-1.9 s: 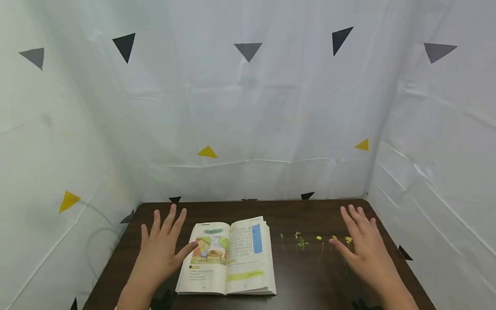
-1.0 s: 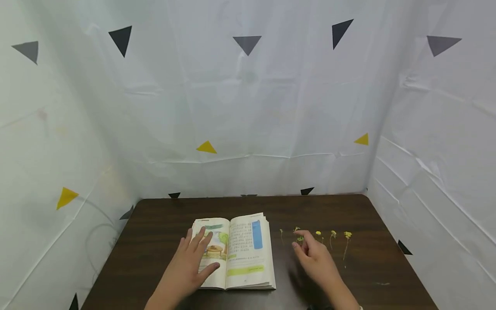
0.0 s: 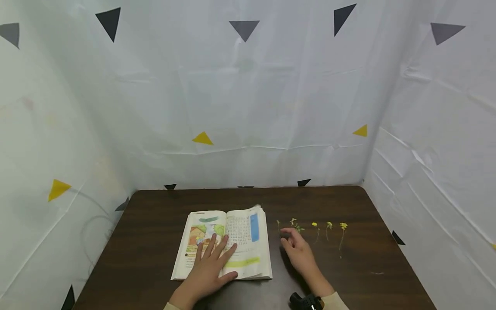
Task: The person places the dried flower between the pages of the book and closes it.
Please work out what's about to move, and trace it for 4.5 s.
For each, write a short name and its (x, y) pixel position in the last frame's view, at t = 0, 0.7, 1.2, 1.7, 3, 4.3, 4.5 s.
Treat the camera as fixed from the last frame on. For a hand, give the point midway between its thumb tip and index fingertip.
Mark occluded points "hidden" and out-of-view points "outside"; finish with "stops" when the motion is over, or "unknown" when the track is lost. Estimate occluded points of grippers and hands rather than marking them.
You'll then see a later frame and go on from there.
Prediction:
small thin-stemmed dried flower: (278, 226) (278, 226) (279, 227) (281, 232) (273, 234) (273, 229) (267, 230)
right hand: (281, 232) (280, 232) (280, 232) (282, 237) (281, 236) (278, 233) (271, 234)

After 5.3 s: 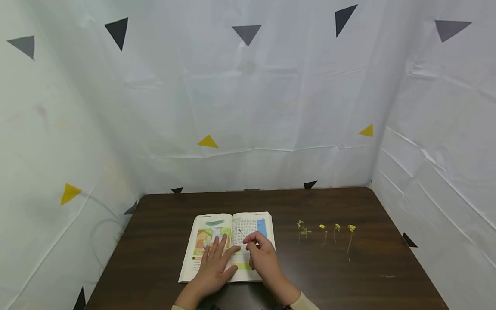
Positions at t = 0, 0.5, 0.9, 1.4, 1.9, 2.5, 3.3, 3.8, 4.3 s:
small thin-stemmed dried flower: (241, 233) (240, 236) (235, 235) (233, 235) stops
right hand: (248, 238) (246, 234) (241, 239) (236, 243) (236, 243) (238, 240) (236, 242) (238, 246) (255, 255)

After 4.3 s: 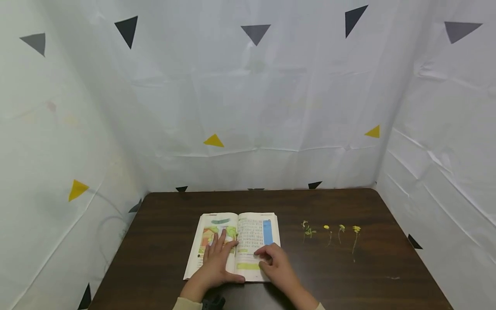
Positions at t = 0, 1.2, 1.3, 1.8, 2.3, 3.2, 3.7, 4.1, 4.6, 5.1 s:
right hand: (259, 254) (273, 263) (273, 263) (273, 262) (275, 251) (275, 255) (273, 249) stops

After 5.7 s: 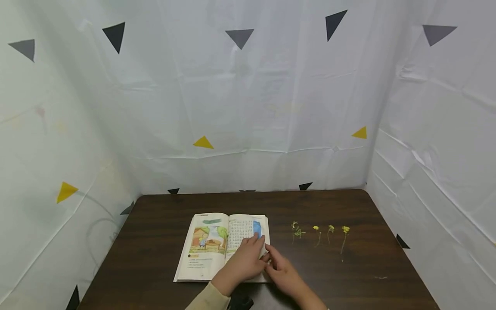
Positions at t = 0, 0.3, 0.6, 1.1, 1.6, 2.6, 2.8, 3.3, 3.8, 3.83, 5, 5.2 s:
left hand: (267, 244) (259, 250) (249, 247) (227, 239) (205, 244) (242, 250) (245, 254) stops
right hand: (262, 250) (262, 250) (259, 254) (257, 262) (257, 263) (257, 263) (257, 263) (260, 263) (261, 263) (262, 263) (287, 242) (289, 243)

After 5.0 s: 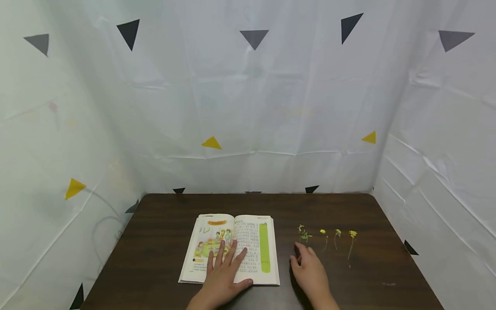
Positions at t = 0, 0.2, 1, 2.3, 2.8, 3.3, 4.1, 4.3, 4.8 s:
leafy green dried flower sprig: (304, 234) (304, 234) (299, 241) (298, 252) (296, 254) (297, 254) (307, 244) (304, 243) (285, 232)
right hand: (294, 245) (295, 246) (295, 249) (300, 255) (302, 255) (300, 256) (308, 247) (304, 243) (283, 233)

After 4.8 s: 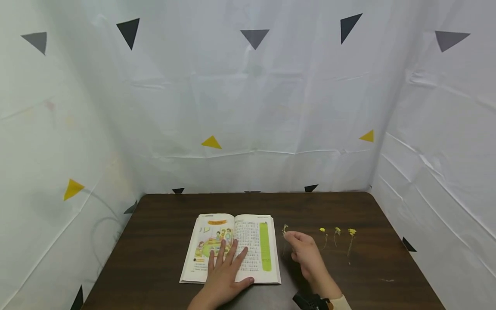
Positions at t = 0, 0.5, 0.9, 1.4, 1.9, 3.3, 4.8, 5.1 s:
leafy green dried flower sprig: (285, 231) (264, 232) (251, 233) (245, 239) (237, 245) (237, 245) hidden hidden
right hand: (283, 231) (263, 229) (254, 231) (247, 234) (247, 232) (269, 260) (269, 252) (268, 252)

